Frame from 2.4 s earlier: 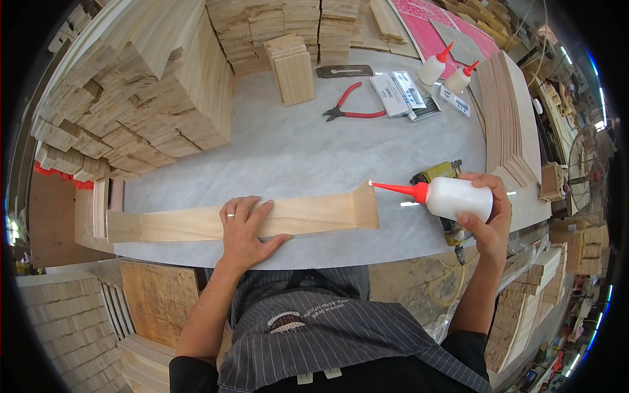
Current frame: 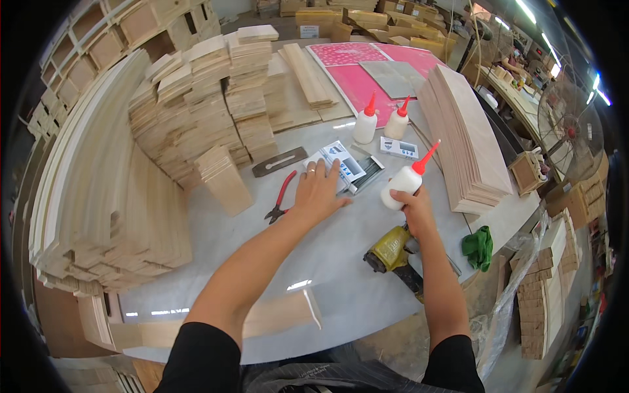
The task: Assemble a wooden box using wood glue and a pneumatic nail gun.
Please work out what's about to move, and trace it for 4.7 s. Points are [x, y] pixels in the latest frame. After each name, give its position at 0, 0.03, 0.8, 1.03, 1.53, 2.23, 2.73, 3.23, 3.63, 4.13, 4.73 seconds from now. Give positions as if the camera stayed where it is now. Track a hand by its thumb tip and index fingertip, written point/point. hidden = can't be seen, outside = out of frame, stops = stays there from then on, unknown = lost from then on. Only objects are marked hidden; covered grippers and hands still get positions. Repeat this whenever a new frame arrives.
white glue bottle with red nozzle: [403, 186] [403, 186] [413, 175] [417, 193] [411, 194] [417, 198] stops
long light wooden plank: hidden hidden hidden hidden hidden [25, 195] [47, 157] [102, 349] [136, 342] [152, 336] [153, 330]
empty white cardboard nail box: [327, 167] [327, 167] [360, 197] [367, 193] stops
cardboard box filled with nail strips: [358, 169] [358, 168] [347, 156] stops
left hand: [340, 198]/[330, 169] [342, 190]/[332, 162] [350, 202]/[337, 192] [354, 219]/[343, 189] [328, 228]/[326, 206] [29, 230]/[29, 224] [49, 193]/[42, 205] [136, 338]/[133, 315] outside/[257, 382] [293, 339]/[276, 284] [298, 334]/[288, 287]
right hand: [391, 191]/[398, 174] [392, 189]/[398, 172] [405, 192]/[410, 165] [420, 215]/[422, 185] [417, 211]/[412, 181] [370, 268]/[369, 242] [391, 285]/[390, 263] [229, 369]/[202, 321] [235, 320]/[224, 290] [349, 278]/[355, 233] [336, 319]/[331, 265]

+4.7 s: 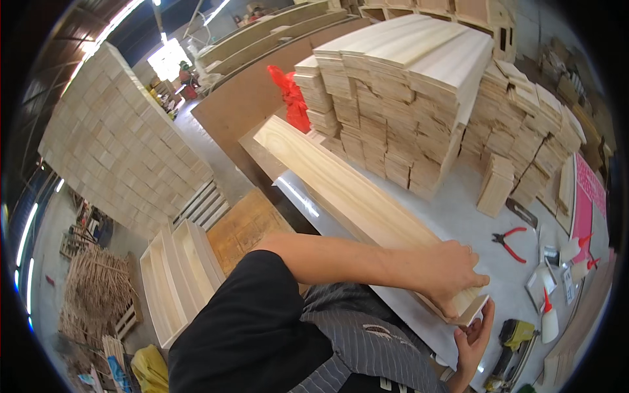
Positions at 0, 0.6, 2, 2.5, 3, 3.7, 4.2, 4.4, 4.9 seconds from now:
wooden box frame with short end pieces: [349, 226] [383, 259] [472, 307] [473, 313] [465, 314] [454, 312] [448, 310] [446, 309] [440, 307]
long light wooden plank: [359, 199] [370, 185] [418, 226] [443, 255] [450, 259] [448, 262] stops
left hand: [448, 313]/[480, 281] [476, 316]/[478, 281] [464, 291]/[496, 252] [442, 311]/[482, 279] [445, 319]/[480, 287] [439, 312]/[478, 286] stops
right hand: [457, 333]/[489, 300] [488, 301]/[497, 287] [490, 303]/[513, 282] [440, 325]/[483, 294] [441, 324]/[481, 293] [441, 325]/[479, 290] stops

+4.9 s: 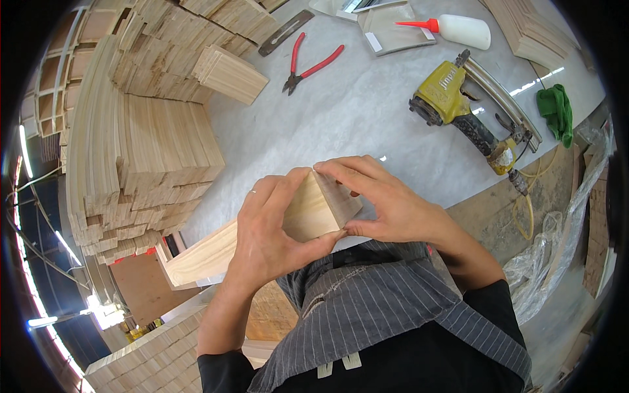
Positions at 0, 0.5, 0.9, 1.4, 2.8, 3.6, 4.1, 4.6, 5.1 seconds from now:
yellow pneumatic nail gun: [458, 105] [458, 105] [470, 104] [468, 97] [451, 183] [446, 212] [239, 244] [190, 185] [149, 212]
wooden box frame with short end pieces: [343, 200] [348, 198] [308, 224] [262, 253] [262, 253] [286, 239] [241, 266] [255, 261] [276, 249]
long light wooden plank: [233, 240] [239, 240] [241, 239] [247, 235] [248, 233] [292, 208] [227, 249] [233, 237] [251, 223]
left hand: [330, 231]/[309, 171] [336, 232]/[315, 171] [344, 224]/[320, 167] [356, 217]/[333, 162] [359, 215]/[335, 164] [442, 205]/[426, 127] [212, 287]/[197, 262] [230, 271]/[198, 240] [230, 278]/[203, 238]
right hand: [348, 226]/[320, 168] [353, 228]/[328, 167] [464, 129]/[470, 76] [459, 126]/[476, 90] [461, 262]/[473, 157] [438, 327]/[540, 264] [269, 308]/[235, 248] [245, 272]/[186, 196] [186, 260]/[162, 227]

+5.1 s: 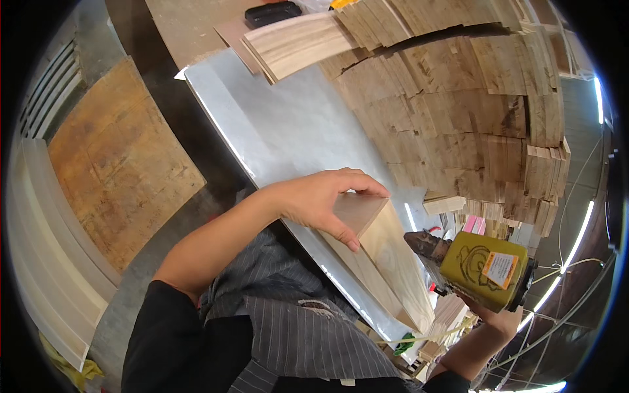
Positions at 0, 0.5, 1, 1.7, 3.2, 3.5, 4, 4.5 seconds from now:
yellow pneumatic nail gun: [482, 271] [476, 254] [473, 244] [470, 243] [449, 330] [407, 321] stops
wooden box frame with short end pieces: [374, 280] [372, 286] [373, 284] [374, 283] [379, 269] [379, 269] [371, 274] [349, 269]
long light wooden plank: [398, 261] [397, 270] [398, 268] [397, 265] [373, 271] [373, 271] [373, 268] [385, 232]
left hand: [350, 253]/[385, 197] [348, 258]/[384, 207] [349, 258]/[383, 208] [345, 258]/[373, 198] unknown
right hand: [460, 300]/[472, 271] [455, 292]/[467, 252] [452, 278]/[464, 244] [443, 275]/[451, 248] [439, 332]/[446, 329] [393, 323]/[410, 321] [388, 319]/[402, 312] [404, 295]/[404, 292]

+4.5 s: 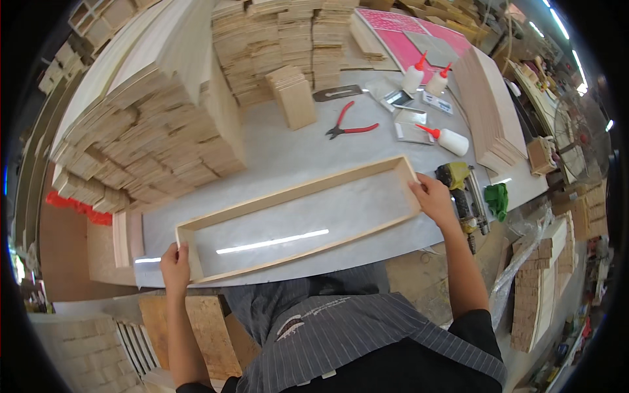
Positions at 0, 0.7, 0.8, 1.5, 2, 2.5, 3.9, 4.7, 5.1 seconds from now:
white glue bottle with red nozzle: [451, 141] [471, 126] [472, 124] [196, 218] [188, 221] [184, 230] [217, 221] [279, 208] [323, 204]
wooden box frame with short end pieces: [307, 250] [297, 256] [294, 256] [279, 260] [277, 258] [277, 257] [280, 257] [290, 255] [293, 256]
long light wooden plank: [295, 192] [280, 197] [277, 197] [251, 206] [253, 207] [243, 212] [252, 205] [268, 197] [276, 196]
left hand: [182, 244]/[184, 253] [189, 272]/[194, 264] [189, 270]/[195, 262] [193, 261]/[197, 251] [195, 260]/[200, 252] [196, 260]/[201, 253] [194, 262]/[200, 257] [189, 264]/[196, 259] [186, 266]/[192, 261]
right hand: [409, 183]/[412, 177] [468, 130]/[468, 124] [476, 128]/[473, 123] [225, 218]/[225, 177] [217, 219]/[212, 181] [224, 228]/[205, 203] [250, 222]/[239, 192] [304, 218]/[303, 186] [340, 216]/[345, 185]

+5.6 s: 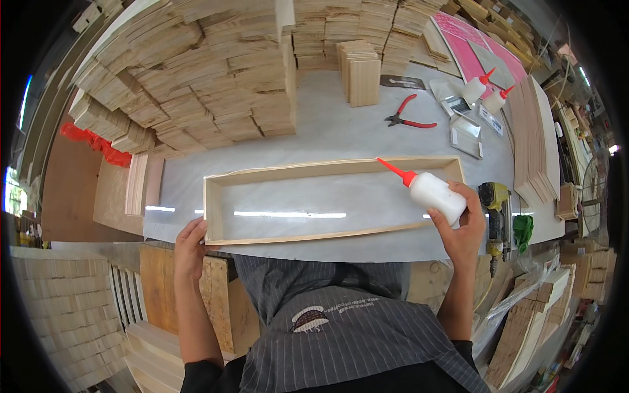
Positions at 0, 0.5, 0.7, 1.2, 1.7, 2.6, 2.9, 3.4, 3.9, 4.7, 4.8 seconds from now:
white glue bottle with red nozzle: [434, 196] [461, 199] [469, 200] [487, 202] [480, 188] [270, 178] [274, 195] [270, 220] [278, 234] [317, 242] [310, 244]
wooden box frame with short end pieces: [332, 235] [346, 233] [348, 232] [353, 233] [325, 236] [307, 238] [310, 239] [307, 239] [311, 242] [299, 243] [299, 243]
long light wooden plank: [329, 168] [346, 167] [348, 166] [352, 166] [321, 170] [318, 171] [316, 172] [304, 170] [309, 172] [305, 180] [305, 180]
left hand: [202, 222]/[210, 218] [199, 222]/[207, 218] [197, 222]/[205, 218] [197, 221]/[207, 218] [209, 223]/[214, 213] [241, 242]/[223, 217] [242, 242]/[224, 217] [241, 240]/[225, 216] [241, 241]/[225, 217] [227, 251]/[203, 220] [228, 252]/[204, 220]
right hand: [431, 211]/[452, 187] [457, 212]/[478, 193] [464, 212]/[484, 193] [483, 212]/[501, 199] [476, 197]/[495, 182] [274, 192]/[279, 158] [280, 210]/[281, 175] [279, 234]/[274, 199] [286, 248]/[282, 214] [324, 258]/[329, 224] [318, 259]/[320, 225]

